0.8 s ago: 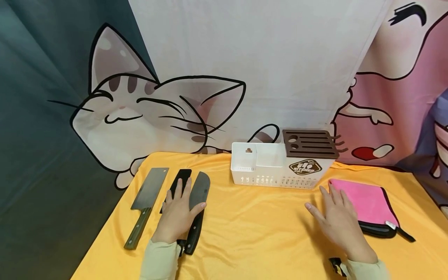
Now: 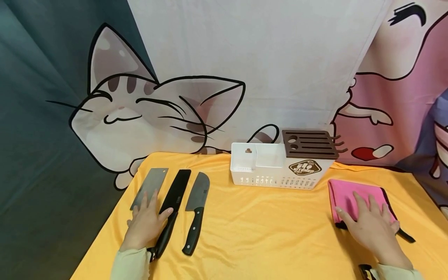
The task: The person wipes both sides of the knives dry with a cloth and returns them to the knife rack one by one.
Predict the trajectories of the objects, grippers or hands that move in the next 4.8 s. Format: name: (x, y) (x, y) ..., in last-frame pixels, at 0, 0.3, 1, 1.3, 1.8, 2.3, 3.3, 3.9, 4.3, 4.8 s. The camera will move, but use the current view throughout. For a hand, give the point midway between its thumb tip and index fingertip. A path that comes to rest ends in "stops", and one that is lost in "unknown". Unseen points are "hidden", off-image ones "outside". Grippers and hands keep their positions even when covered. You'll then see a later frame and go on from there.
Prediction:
steel cleaver with olive-green handle: (148, 191) (148, 191) (148, 191) (148, 191) (146, 200) (147, 198) (145, 194) (149, 187) (160, 180) (184, 176)
pink cloth with black trim: (360, 201) (360, 201) (360, 201) (360, 201) (359, 202) (355, 201) (359, 196) (374, 189) (377, 187) (370, 187)
left hand: (163, 199) (152, 202) (141, 212) (141, 218) (140, 223) (140, 224) (134, 216) (135, 211) (145, 206) (163, 206)
right hand: (348, 198) (352, 198) (353, 202) (349, 203) (350, 203) (348, 203) (370, 203) (389, 198) (394, 193) (386, 190)

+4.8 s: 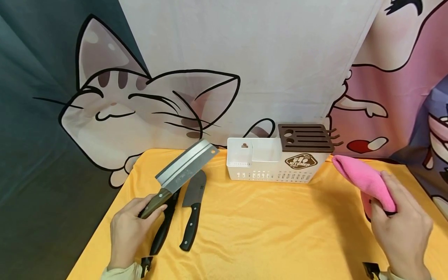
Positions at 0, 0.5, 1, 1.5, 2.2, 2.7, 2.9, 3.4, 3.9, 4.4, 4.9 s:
steel cleaver with olive-green handle: (176, 174) (204, 184) (227, 195) (244, 203) (243, 211) (237, 217) (237, 219) (242, 216) (255, 207) (259, 202) (258, 200)
pink cloth with black trim: (365, 180) (339, 184) (315, 186) (289, 190) (270, 200) (262, 203) (262, 203) (267, 200) (282, 193) (293, 189) (299, 191)
left hand: (159, 203) (184, 208) (205, 214) (223, 219) (236, 218) (239, 219) (240, 220) (240, 219) (240, 218) (239, 217) (237, 215)
right hand: (381, 183) (352, 186) (329, 193) (305, 199) (279, 210) (265, 221) (266, 219) (264, 213) (280, 204) (293, 199) (302, 199)

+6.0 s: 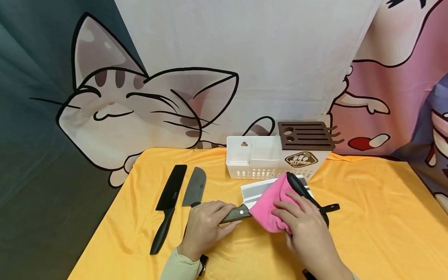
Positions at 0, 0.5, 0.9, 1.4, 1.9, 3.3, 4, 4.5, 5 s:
steel cleaver with olive-green handle: (253, 198) (247, 208) (250, 214) (262, 210) (262, 202) (259, 200) (249, 205) (239, 205) (234, 204)
pink cloth with black trim: (279, 204) (274, 199) (274, 198) (287, 193) (302, 188) (312, 181) (286, 189) (270, 200) (261, 204)
right hand: (279, 217) (272, 213) (272, 211) (284, 204) (304, 198) (321, 192) (296, 207) (274, 219) (259, 223)

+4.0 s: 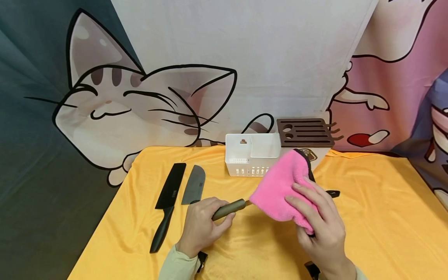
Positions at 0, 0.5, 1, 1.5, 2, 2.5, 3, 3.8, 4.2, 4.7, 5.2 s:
steel cleaver with olive-green handle: (249, 203) (238, 203) (233, 202) (235, 202) (242, 201) (255, 200) (253, 197) (248, 192) stops
pink cloth with black trim: (285, 187) (269, 199) (260, 202) (260, 203) (272, 193) (289, 182) (296, 181) (284, 193) (274, 199) (266, 205) (265, 202)
right hand: (296, 205) (273, 218) (258, 221) (256, 218) (267, 206) (290, 194) (296, 192) (283, 202) (273, 209) (265, 215) (265, 212)

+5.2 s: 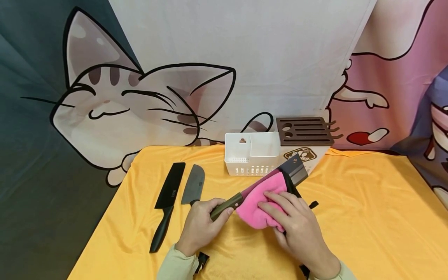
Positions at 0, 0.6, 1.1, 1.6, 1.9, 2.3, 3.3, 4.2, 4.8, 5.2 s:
steel cleaver with olive-green handle: (249, 190) (240, 201) (253, 200) (253, 195) (250, 192) (248, 190) (244, 177) (254, 121) (266, 108) (272, 102)
pink cloth with black trim: (265, 201) (270, 195) (284, 186) (293, 182) (296, 182) (304, 183) (311, 182) (308, 183) stops
left hand: (232, 209) (233, 211) (234, 210) (230, 207) (227, 206) (218, 206) (206, 192) (207, 121) (235, 98) (244, 81)
right hand: (265, 211) (270, 204) (285, 196) (294, 192) (298, 192) (309, 188) (321, 185) (316, 187) stops

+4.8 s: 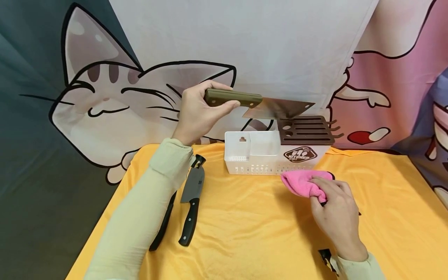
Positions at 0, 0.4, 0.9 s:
steel cleaver with olive-green handle: (267, 107) (272, 101) (280, 92)
left hand: (235, 97) (244, 80) (271, 50)

